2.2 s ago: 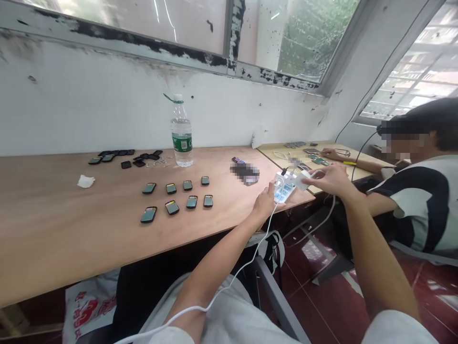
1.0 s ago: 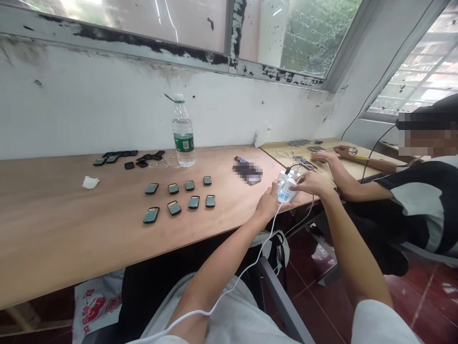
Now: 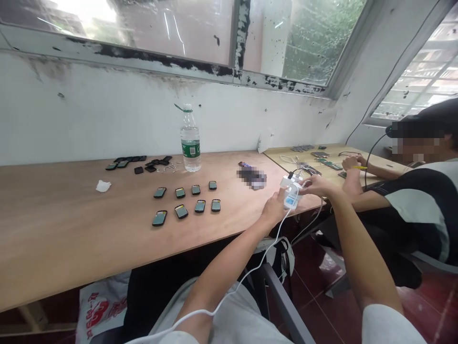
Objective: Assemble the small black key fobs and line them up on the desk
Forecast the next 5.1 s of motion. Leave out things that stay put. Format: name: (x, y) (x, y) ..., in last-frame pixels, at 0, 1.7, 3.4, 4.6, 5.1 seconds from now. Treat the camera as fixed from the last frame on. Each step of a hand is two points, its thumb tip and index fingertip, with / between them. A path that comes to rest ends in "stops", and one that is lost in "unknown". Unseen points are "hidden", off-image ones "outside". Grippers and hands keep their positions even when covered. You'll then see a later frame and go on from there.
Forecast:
left hand: (296, 211)/(287, 189) (223, 209)/(228, 206) (161, 202)/(158, 202) stops
right hand: (297, 194)/(299, 190) (298, 175)/(296, 172) (164, 200)/(164, 195) unknown

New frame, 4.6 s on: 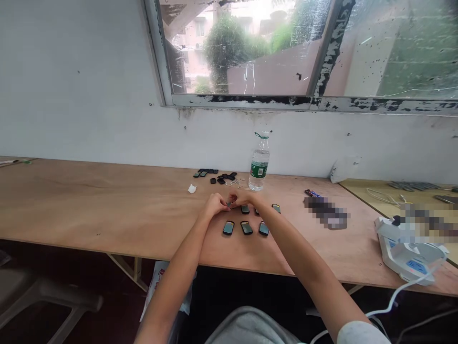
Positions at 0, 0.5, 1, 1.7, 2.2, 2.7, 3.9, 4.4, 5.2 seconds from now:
left hand: (230, 210)/(227, 209) (230, 210)/(228, 210) (232, 212)/(228, 210) (237, 207)/(231, 206) (247, 212)/(242, 212) (244, 213)/(242, 212) (242, 211)/(243, 210) (242, 211)/(243, 210) (254, 208)/(253, 210)

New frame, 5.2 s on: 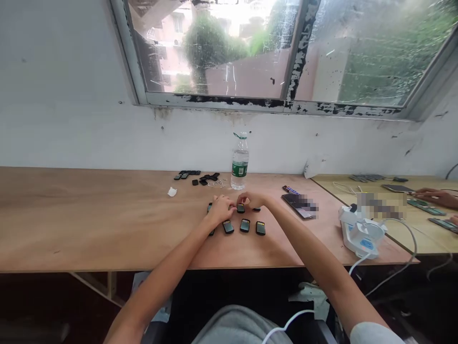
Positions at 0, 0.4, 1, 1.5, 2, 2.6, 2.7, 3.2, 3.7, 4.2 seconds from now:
left hand: (235, 208)/(235, 209) (240, 212)/(238, 211) (238, 211)/(238, 211) (238, 211)/(239, 211) (240, 211)/(240, 210) (250, 206)/(249, 206) (257, 209)/(255, 210) stops
right hand: (249, 208)/(239, 205) (246, 208)/(242, 206) (241, 209)/(242, 207) (241, 207)/(242, 205) (243, 201)/(240, 202) (263, 204)/(252, 202) (264, 207)/(254, 204) (257, 210)/(255, 205) (255, 209)/(254, 204) (255, 201)/(254, 200)

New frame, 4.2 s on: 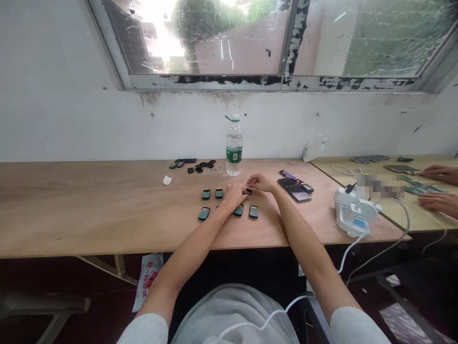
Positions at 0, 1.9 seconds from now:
left hand: (249, 196)/(246, 196) (205, 219)/(207, 218)
right hand: (249, 186)/(248, 186) (217, 211)/(211, 212)

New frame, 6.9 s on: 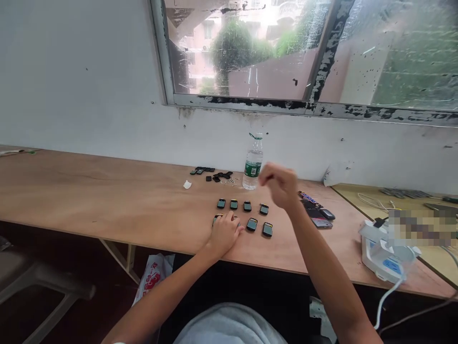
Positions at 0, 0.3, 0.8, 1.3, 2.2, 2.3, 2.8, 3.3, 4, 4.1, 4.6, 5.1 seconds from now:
left hand: (242, 228)/(239, 227) (240, 229)/(237, 228) (236, 230)/(236, 231) (235, 230)/(237, 231) (236, 230)/(235, 232) (236, 230)/(235, 232) (237, 230)/(236, 230) (235, 229)/(236, 229) (241, 229)/(242, 230) (248, 231)/(250, 230) (252, 230)/(253, 232) (251, 229)/(253, 230)
right hand: (260, 184)/(249, 188) (244, 217)/(233, 217) (241, 227)/(236, 222) (240, 226)/(235, 221) (240, 228)/(237, 220) (240, 227)/(238, 219) (238, 221)/(234, 220) (233, 214)/(229, 215) (256, 216)/(247, 216) (261, 222)/(250, 219) (256, 227)/(252, 220) (256, 228)/(254, 219)

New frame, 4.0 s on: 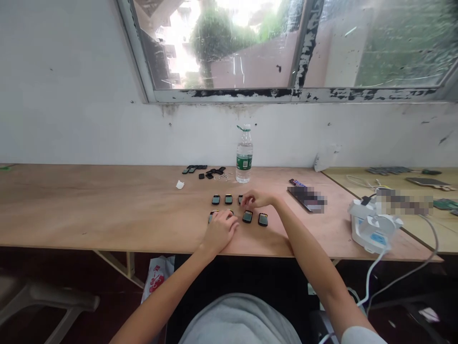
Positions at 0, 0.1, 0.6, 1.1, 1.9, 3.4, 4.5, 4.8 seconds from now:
small black key fob: (263, 219) (263, 219) (263, 219) (263, 219) (263, 219) (263, 213) (264, 213) (260, 202)
left hand: (236, 222)/(238, 223) (243, 223)/(245, 222) (247, 222)/(248, 223) (246, 221)/(249, 222) (250, 221)/(249, 222) (262, 219)/(261, 219) (263, 221)/(263, 217) (260, 209)/(261, 205)
right hand: (250, 208)/(241, 208) (255, 213)/(245, 211) (251, 219)/(246, 212) (251, 219)/(248, 211) (246, 209)/(247, 209) (266, 219)/(262, 210) (267, 209)/(263, 207) (263, 200)/(263, 201)

